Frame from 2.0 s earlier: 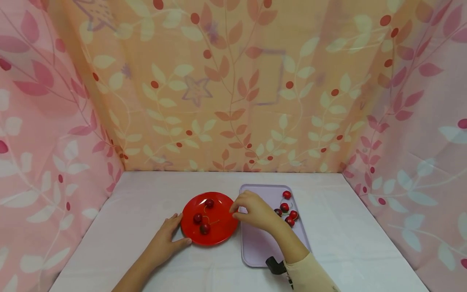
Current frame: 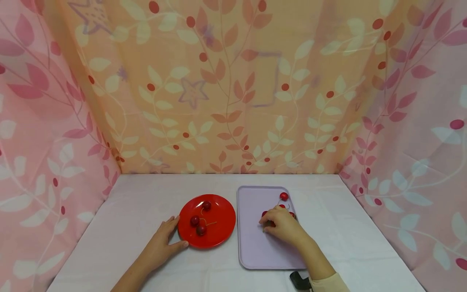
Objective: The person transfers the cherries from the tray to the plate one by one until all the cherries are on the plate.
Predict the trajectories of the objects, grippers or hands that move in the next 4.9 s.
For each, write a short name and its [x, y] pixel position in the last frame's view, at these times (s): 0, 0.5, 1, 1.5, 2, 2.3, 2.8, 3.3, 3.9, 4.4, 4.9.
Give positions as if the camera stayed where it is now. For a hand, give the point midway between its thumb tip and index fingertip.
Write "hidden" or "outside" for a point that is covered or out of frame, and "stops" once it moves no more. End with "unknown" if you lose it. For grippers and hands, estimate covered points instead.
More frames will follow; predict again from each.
red cherry: hidden hidden [277, 236] [274, 231] [271, 226] [263, 224] [254, 220] [239, 220] [222, 225] [213, 230] [210, 232]
right hand: [262, 229] [265, 231] [266, 228] [268, 224] [270, 219] [268, 218] [261, 214] [246, 212] [227, 215] [218, 219] [214, 221]

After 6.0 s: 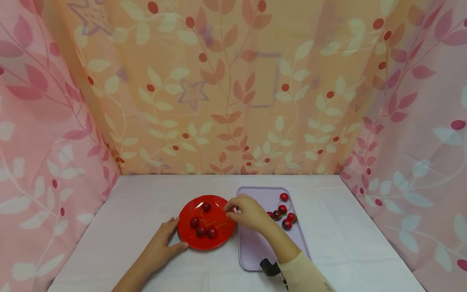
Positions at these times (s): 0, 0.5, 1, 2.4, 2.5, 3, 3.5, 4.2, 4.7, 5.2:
red cherry: [287, 225] [287, 225] [287, 225] [287, 225] [287, 225] [287, 225] [286, 225] [286, 219] [274, 212] [257, 209]
right hand: [225, 215] [239, 214] [261, 215] [294, 216] [294, 216] [294, 218] [296, 218] [295, 214] [284, 208] [267, 203]

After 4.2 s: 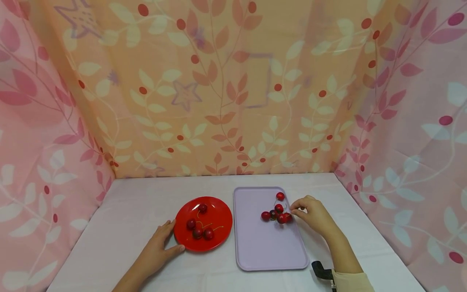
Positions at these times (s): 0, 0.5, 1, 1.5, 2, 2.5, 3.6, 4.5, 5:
red cherry: [282, 218] [270, 212] [253, 209] [238, 205] [223, 206] [212, 210] [203, 216] stops
right hand: [291, 212] [280, 207] [263, 202] [248, 200] [232, 199] [221, 203] [211, 212] [213, 211] [217, 210]

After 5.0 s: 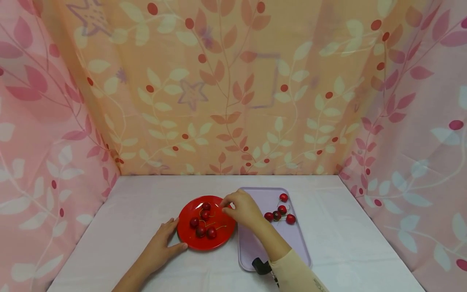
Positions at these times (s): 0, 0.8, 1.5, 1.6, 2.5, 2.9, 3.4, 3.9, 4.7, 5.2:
right hand: [221, 209] [238, 212] [255, 215] [257, 216] [275, 218] [278, 219] [280, 222] [280, 225] [286, 218] [291, 212]

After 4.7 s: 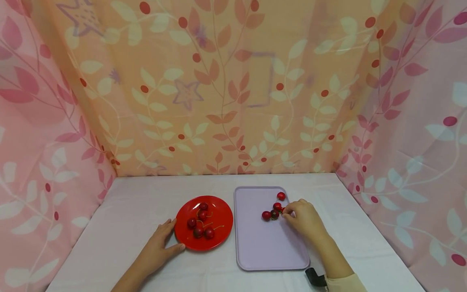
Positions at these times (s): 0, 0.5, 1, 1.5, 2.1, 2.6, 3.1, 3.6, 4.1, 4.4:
bright red cherry: [284, 217] [281, 217] [276, 215] [262, 211] [244, 207] [229, 210] [220, 214] [213, 218] [210, 220] [208, 222]
right hand: [284, 217] [288, 211] [285, 207] [272, 205] [253, 200] [238, 203] [227, 205] [220, 210] [217, 213] [217, 216]

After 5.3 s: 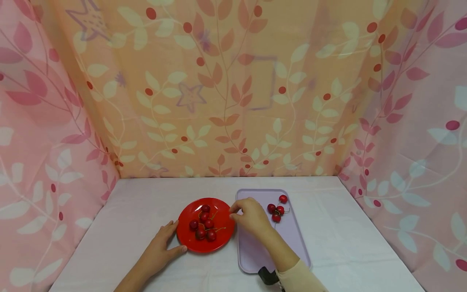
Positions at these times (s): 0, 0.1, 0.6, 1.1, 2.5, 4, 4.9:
dark red cherry: [276, 217] [276, 217] [276, 217] [276, 217] [276, 217] [270, 214] [262, 217]
right hand: [229, 215] [232, 216] [246, 220] [260, 224] [275, 236] [273, 233] [276, 228]

